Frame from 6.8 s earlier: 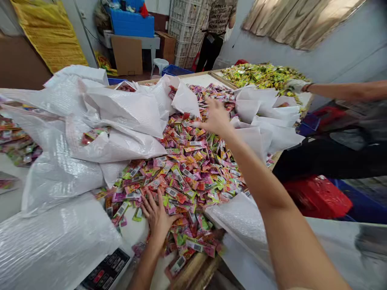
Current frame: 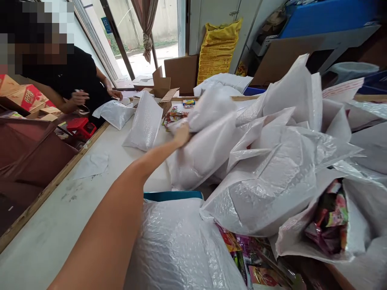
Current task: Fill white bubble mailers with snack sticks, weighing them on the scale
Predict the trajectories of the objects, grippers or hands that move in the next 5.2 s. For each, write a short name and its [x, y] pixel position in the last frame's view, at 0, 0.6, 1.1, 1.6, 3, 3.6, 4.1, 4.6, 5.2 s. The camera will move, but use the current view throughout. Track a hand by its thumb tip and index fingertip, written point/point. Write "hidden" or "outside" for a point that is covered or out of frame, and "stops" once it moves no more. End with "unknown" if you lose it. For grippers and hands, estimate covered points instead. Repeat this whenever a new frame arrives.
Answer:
white bubble mailer: [144, 122] [143, 119] [125, 137] [78, 195] [8, 289] hidden hidden hidden hidden
white bubble mailer: [210, 107] [221, 116] stops
white bubble mailer: [272, 189] [272, 189] [272, 189] [264, 186] [279, 218] stops
left hand: [193, 133]/[190, 126] [153, 139]/[142, 120] [108, 164]/[108, 152] [66, 222]/[64, 205] outside outside outside outside outside

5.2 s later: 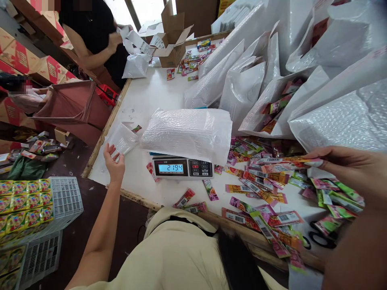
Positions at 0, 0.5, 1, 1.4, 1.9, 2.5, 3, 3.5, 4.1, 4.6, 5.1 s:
white bubble mailer: [187, 133] [187, 133] [187, 133] [187, 133] [187, 133] [167, 108] [131, 67] stops
white bubble mailer: [123, 140] [123, 140] [123, 140] [123, 140] [123, 140] [103, 145] [103, 128] [76, 124] [92, 119] [169, 128] [184, 130]
small dark snack stick: [137, 129] [137, 129] [137, 129] [137, 129] [137, 129] [137, 129] [123, 126] [45, 108] [47, 39] [163, 54] hidden
left hand: [123, 154]/[108, 143] [129, 152]/[114, 140] [128, 155]/[119, 145] [131, 155]/[123, 145] [132, 155]/[124, 144] [134, 143]/[131, 131] [114, 130]/[116, 131] [51, 115]/[49, 117] [26, 57]/[28, 61] [165, 64]/[166, 50] [142, 118]/[142, 110]

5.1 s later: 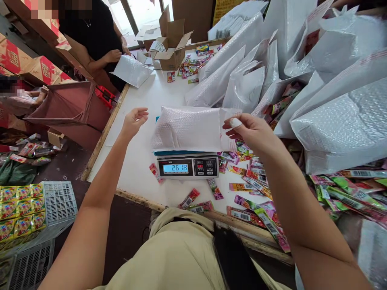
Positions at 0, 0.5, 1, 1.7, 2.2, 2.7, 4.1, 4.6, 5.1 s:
white bubble mailer: [192, 129] [193, 128] [193, 128] [193, 128] [193, 128] [193, 129] [198, 132] [151, 78] [142, 86]
green and purple snack sticks: hidden hidden hidden [281, 157] [292, 130] hidden hidden hidden hidden
left hand: [147, 118]/[147, 110] [150, 114]/[150, 106] [169, 107]/[173, 95] [182, 107]/[184, 100] [171, 110]/[173, 107] [166, 112]/[167, 108] [210, 126]/[221, 111] [129, 69]/[116, 75] [135, 70]/[130, 76]
right hand: [224, 119]/[225, 125] [241, 120]/[240, 124] [250, 143]/[253, 140] [282, 164]/[277, 156] [281, 136]/[272, 134] [206, 131]/[193, 122] unknown

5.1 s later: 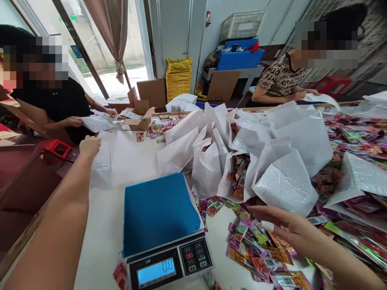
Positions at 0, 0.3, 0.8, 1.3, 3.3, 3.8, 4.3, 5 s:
white bubble mailer: [112, 157] [115, 158] [109, 135] stops
white bubble mailer: [177, 153] [177, 152] [166, 137] [136, 197] [169, 202] [179, 207] [122, 153] [109, 156]
left hand: [105, 143]/[99, 144] [121, 140]/[113, 142] [136, 155]/[135, 158] [100, 179]/[120, 185] [196, 238]/[200, 235] [184, 228]/[185, 232] [88, 146]/[87, 144] [128, 151]/[126, 151]
right hand: [262, 222]/[245, 210] [200, 142]/[198, 134] [147, 110]/[140, 111] [160, 246]/[166, 268] unknown

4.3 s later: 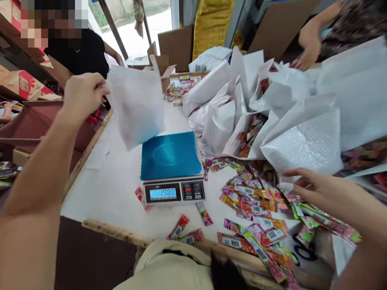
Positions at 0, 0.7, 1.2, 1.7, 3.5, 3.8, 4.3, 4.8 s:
white bubble mailer: [138, 103] [128, 113] [138, 111] stops
white bubble mailer: [207, 87] [201, 92] [173, 66] [163, 137] [182, 152] [182, 152] [194, 163] [194, 163]
purple snack sticks: hidden hidden hidden hidden hidden [174, 157] [239, 168] [250, 173]
left hand: [110, 90]/[109, 90] [144, 110]/[143, 110] [157, 98]/[162, 108] [135, 132]/[139, 139] [186, 167]/[180, 161] [183, 167]/[177, 165] [198, 182]/[191, 162] [192, 179]/[191, 161]
right hand: [280, 184]/[282, 178] [214, 76]/[226, 61] [169, 26]/[171, 29] [172, 130]/[181, 126] unknown

